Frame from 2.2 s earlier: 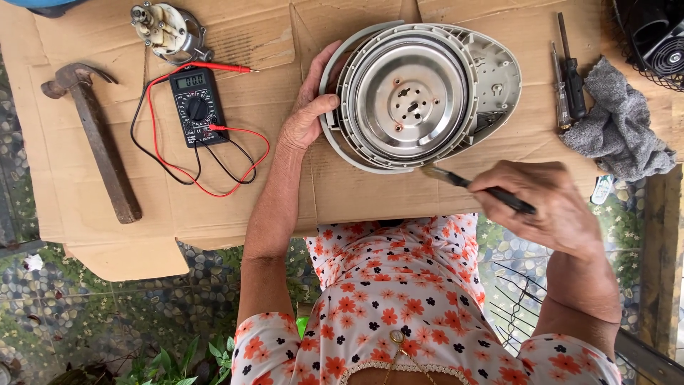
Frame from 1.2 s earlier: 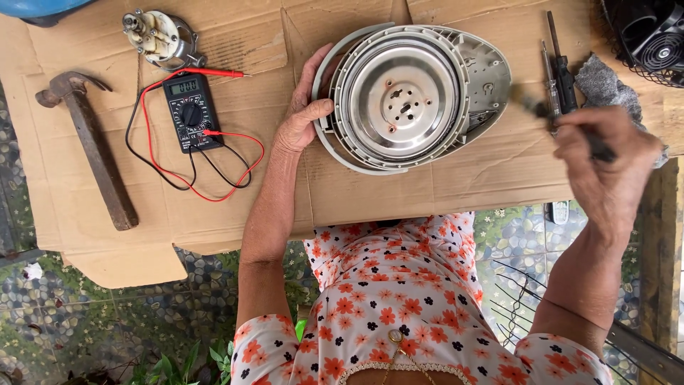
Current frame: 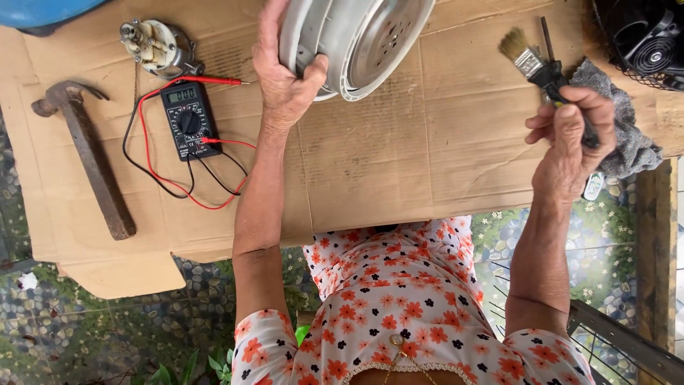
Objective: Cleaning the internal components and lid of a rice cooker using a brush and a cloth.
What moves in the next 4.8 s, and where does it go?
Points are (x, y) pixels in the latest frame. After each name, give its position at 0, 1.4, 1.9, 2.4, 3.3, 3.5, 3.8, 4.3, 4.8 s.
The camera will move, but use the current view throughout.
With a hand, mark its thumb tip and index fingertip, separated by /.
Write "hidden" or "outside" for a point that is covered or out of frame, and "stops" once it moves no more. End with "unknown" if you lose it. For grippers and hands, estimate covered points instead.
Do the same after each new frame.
white rice cooker lid with handle: (358, 37) (424, 95) (425, 90) (423, 90) stops
black-handled paintbrush: (552, 83) (603, 96) (520, 28) (539, 9) (563, 27) (577, 22) (587, 56) (576, 48) (575, 69)
left hand: (319, 64)/outside (318, 125)/(333, 134) (342, 87)/(343, 64) (343, 106)/(344, 72) (343, 113)/(342, 70) stops
right hand: (572, 108)/(568, 94) (632, 80)/(607, 83) outside/(565, 22) outside/(572, 19) outside/(584, 2) outside/(597, 3) (613, 20)/(593, 35) (593, 6)/(570, 29) (596, 33)/(575, 49)

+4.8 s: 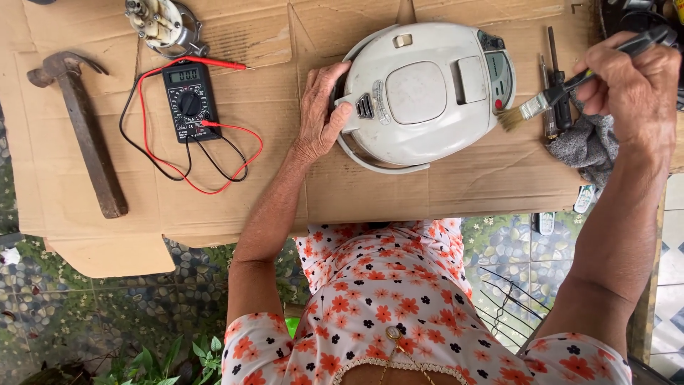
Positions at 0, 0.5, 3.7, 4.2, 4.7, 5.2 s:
black-handled paintbrush: (578, 80) (593, 54) (333, 55) (361, 42) (393, 26) (350, 32)
left hand: (346, 105)/(348, 65) (347, 105)/(349, 65) (315, 86)/(332, 63) (331, 87)/(345, 62) (321, 86)/(334, 65) (311, 81)/(330, 61)
right hand: (601, 46)/(581, 60) (615, 18)/(592, 35) (319, 28)/(333, 56) unknown

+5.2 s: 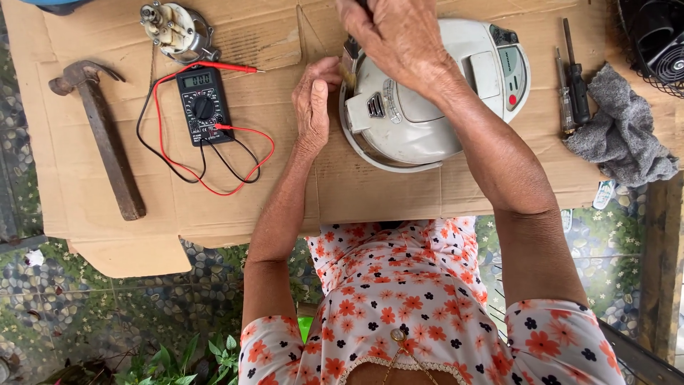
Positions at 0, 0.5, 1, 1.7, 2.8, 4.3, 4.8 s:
black-handled paintbrush: (356, 32) (389, 36) (347, 84) (417, 63) (367, 116) (420, 156) (555, 144)
left hand: (317, 83)/(337, 62) (322, 82)/(339, 64) (319, 80)/(338, 65) (342, 84)/(346, 73) (346, 89)/(348, 85) (345, 91)/(342, 89) (345, 90)/(341, 66)
right hand: outside/(371, 20) (386, 12)/(392, 36) (335, 62)/(331, 78) (422, 41)/(408, 62) (352, 115)/(357, 124) (419, 159)/(415, 151) (574, 142)/(562, 136)

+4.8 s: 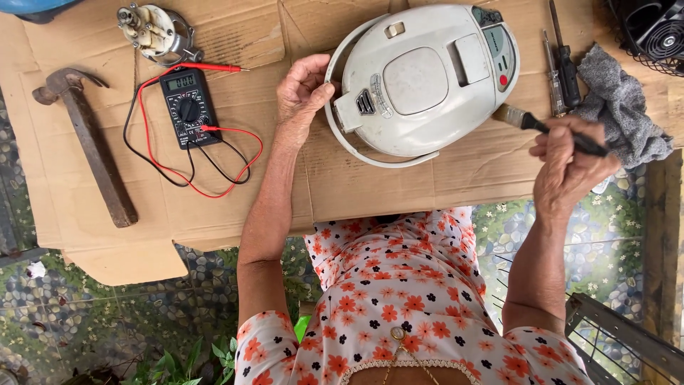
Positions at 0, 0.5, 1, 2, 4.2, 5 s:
white rice cooker lid with handle: (425, 81) (425, 81) (425, 82) (425, 82) (415, 28) (404, 31)
black-handled paintbrush: (548, 129) (567, 134) (559, 128) (538, 146) (512, 139) (483, 131)
left hand: (332, 85)/(327, 60) (333, 91)/(327, 55) (333, 91)/(330, 58) (335, 84)/(331, 60) outside/(403, 12) (345, 11)/outside
right hand: (566, 126)/(555, 120) (588, 145)/(578, 139) (565, 118)/(554, 133) (538, 135)/(536, 136) (523, 143)/(519, 143) (496, 129)/(493, 126)

